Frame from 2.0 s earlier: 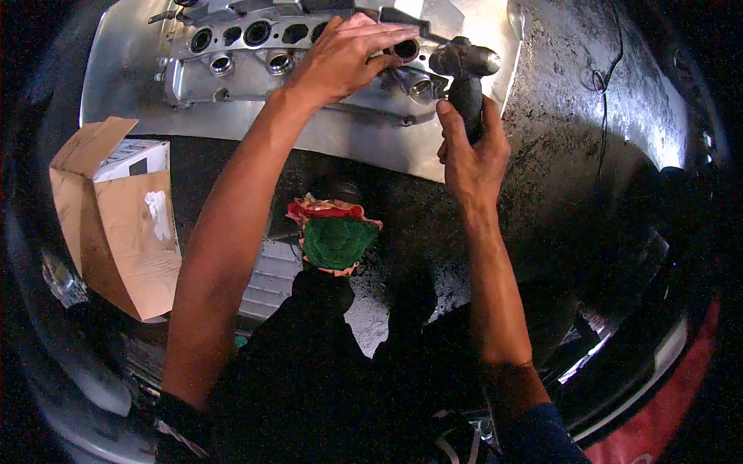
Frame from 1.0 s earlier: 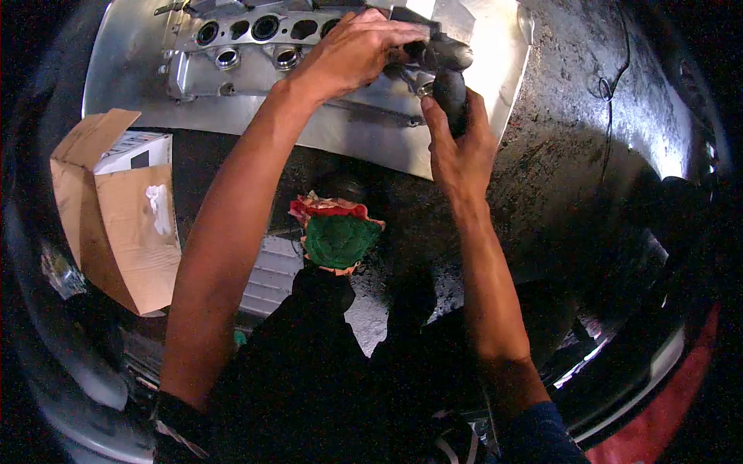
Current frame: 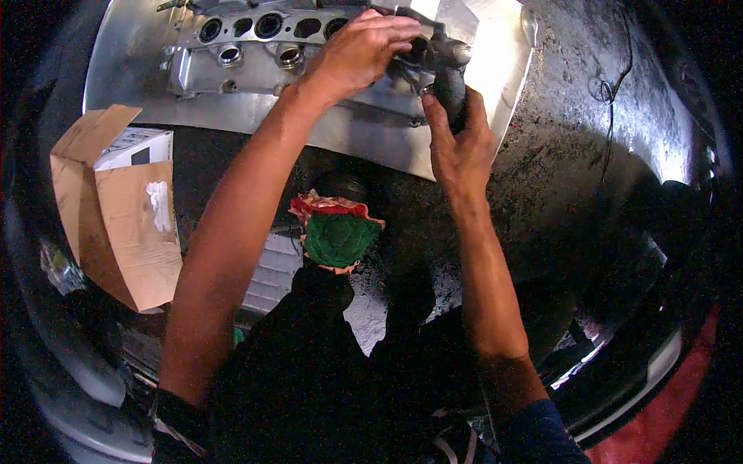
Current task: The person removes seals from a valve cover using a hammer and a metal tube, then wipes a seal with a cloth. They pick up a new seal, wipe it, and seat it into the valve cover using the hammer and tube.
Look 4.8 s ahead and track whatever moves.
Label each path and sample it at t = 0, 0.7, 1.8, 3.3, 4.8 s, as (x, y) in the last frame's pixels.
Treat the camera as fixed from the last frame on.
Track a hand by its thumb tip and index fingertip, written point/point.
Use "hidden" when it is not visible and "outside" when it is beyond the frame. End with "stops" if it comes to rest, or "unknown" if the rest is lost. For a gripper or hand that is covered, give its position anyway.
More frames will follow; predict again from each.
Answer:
ball-peen hammer with black handle: (448, 79) (449, 79) (460, 81) (471, 84) (456, 82)
left hand: (408, 47)/(421, 28) (418, 40)/(423, 26) (428, 36)/(408, 32) (415, 43)/(411, 35) (412, 42)/(413, 34)
right hand: (425, 99)/(451, 93) (427, 99)/(452, 97) (434, 98)/(457, 94) (443, 101)/(467, 93) (430, 99)/(460, 85)

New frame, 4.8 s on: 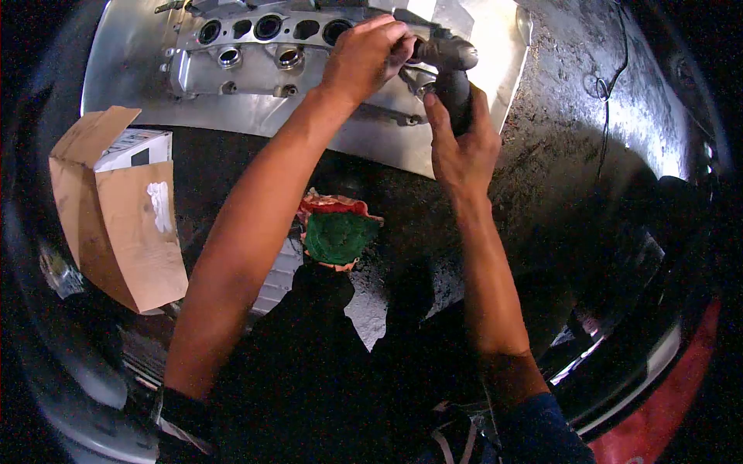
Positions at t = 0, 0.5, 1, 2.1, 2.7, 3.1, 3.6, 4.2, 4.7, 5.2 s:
ball-peen hammer with black handle: (452, 81) (446, 81) (521, 89) (512, 89) (478, 83) (449, 59) (432, 63) (453, 65) (430, 64) (449, 63)
left hand: (408, 42)/(409, 34) (414, 40)/(410, 34) (407, 33)/(403, 23) (425, 65)/(414, 31) (427, 67)/(419, 34) (422, 67)/(411, 36) (420, 73)/(404, 36) (425, 65)/(406, 35) (413, 69)/(401, 36) (421, 66)/(407, 37)
right hand: (426, 99)/(455, 84) (426, 102)/(453, 95) (490, 95)/(501, 98) (483, 102)/(501, 96) (455, 102)/(473, 94) (428, 81)/(451, 69) (412, 84)/(440, 75) (433, 85)/(450, 80) (411, 85)/(440, 68) (428, 81)/(452, 70)

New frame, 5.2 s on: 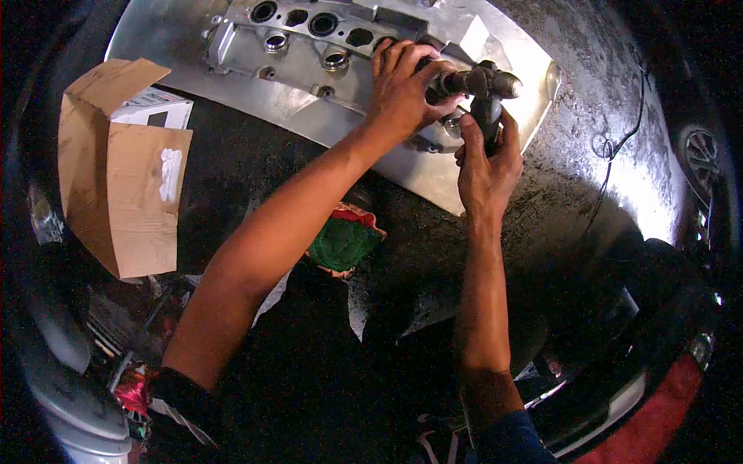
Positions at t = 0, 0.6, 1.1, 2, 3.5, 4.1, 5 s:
ball-peen hammer with black handle: (485, 104) (466, 102) (471, 102) (478, 104) (465, 102) (471, 103) (472, 104)
right hand: (464, 117)/(485, 111) (447, 117)/(476, 104) (450, 117)/(481, 99) (457, 119)/(485, 104) (446, 117)/(475, 101) stops

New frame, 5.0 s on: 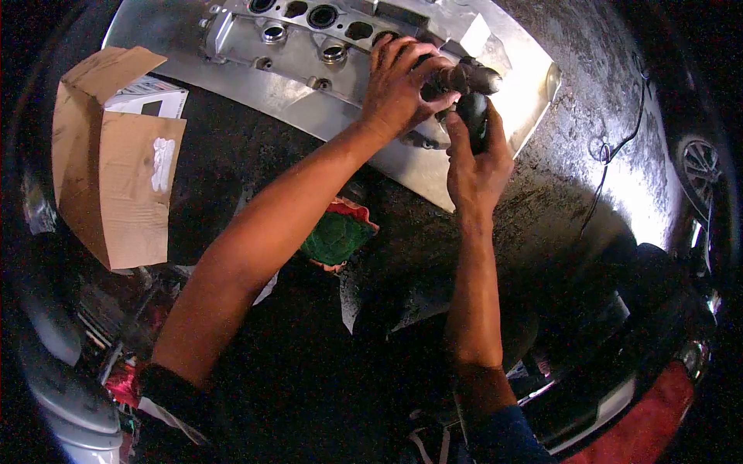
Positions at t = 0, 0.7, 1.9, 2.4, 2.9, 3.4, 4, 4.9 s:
ball-peen hammer with black handle: (471, 102) (464, 98) (477, 100) (470, 100) (476, 100) (468, 98) (496, 104) (499, 107)
right hand: (448, 117)/(477, 102) (443, 111)/(473, 98) (454, 115)/(484, 99) (452, 117)/(480, 99) (455, 115)/(484, 102) (449, 113)/(477, 99) (470, 114)/(499, 100) (474, 118)/(501, 104)

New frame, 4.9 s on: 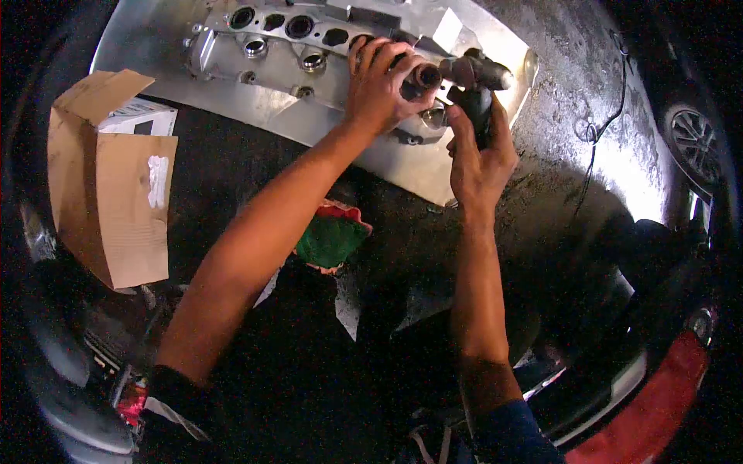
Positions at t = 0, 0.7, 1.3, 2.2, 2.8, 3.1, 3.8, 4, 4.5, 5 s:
ball-peen hammer with black handle: (475, 96) (490, 100) (505, 104) (494, 156) (492, 155) (492, 155) (490, 155) (490, 154) (490, 154) (478, 94)
short metal tube: (421, 80) (423, 77) (378, 48) (334, 64) (418, 65) (429, 71) stops
left hand: (431, 90)/(424, 60) (432, 90)/(426, 61) (396, 62)/(375, 36) (342, 67)/(338, 66) (427, 82)/(425, 55) (433, 88)/(434, 57) (432, 87)/(424, 56) (434, 90)/(430, 60) stops
right hand: (451, 109)/(478, 93) (468, 111)/(487, 98) (484, 113)/(501, 103) (485, 169)/(497, 160) (484, 170)/(496, 164) (484, 171)/(496, 165) (481, 170)/(495, 162) (482, 169)/(495, 162) (482, 169)/(494, 163) (464, 109)/(489, 92)

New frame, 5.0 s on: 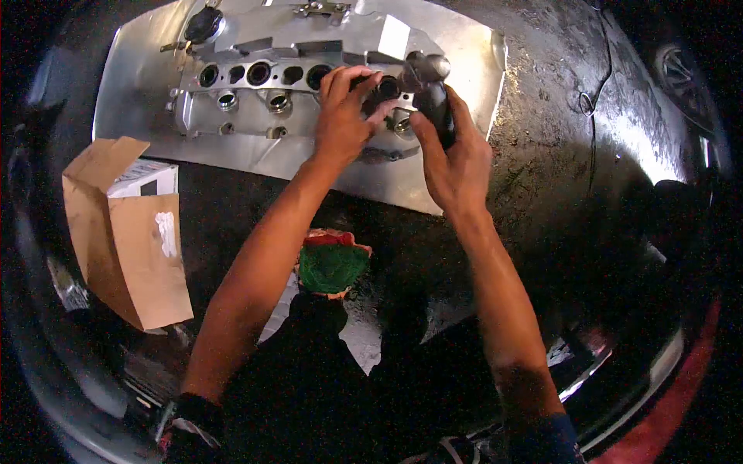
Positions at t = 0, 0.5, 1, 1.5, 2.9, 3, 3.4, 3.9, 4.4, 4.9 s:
ball-peen hammer with black handle: (430, 96) (413, 87) (431, 79) (442, 92) (401, 206) (400, 206) (406, 192) (423, 142) (418, 107) (446, 109)
left hand: (392, 105)/(383, 75) (389, 105)/(377, 79) (391, 104)/(378, 75) (389, 105)/(378, 74) (390, 100)/(382, 71) (392, 102)/(385, 72) (391, 101)/(386, 71) (387, 86)/(386, 71) stops
right hand: (416, 117)/(443, 91) (396, 107)/(426, 82) (411, 102)/(447, 74) (409, 116)/(448, 82) (396, 232)/(416, 189) (395, 232)/(414, 190) (400, 221)/(420, 180) (411, 169)/(436, 134) (402, 130)/(438, 95) (411, 132)/(455, 96)

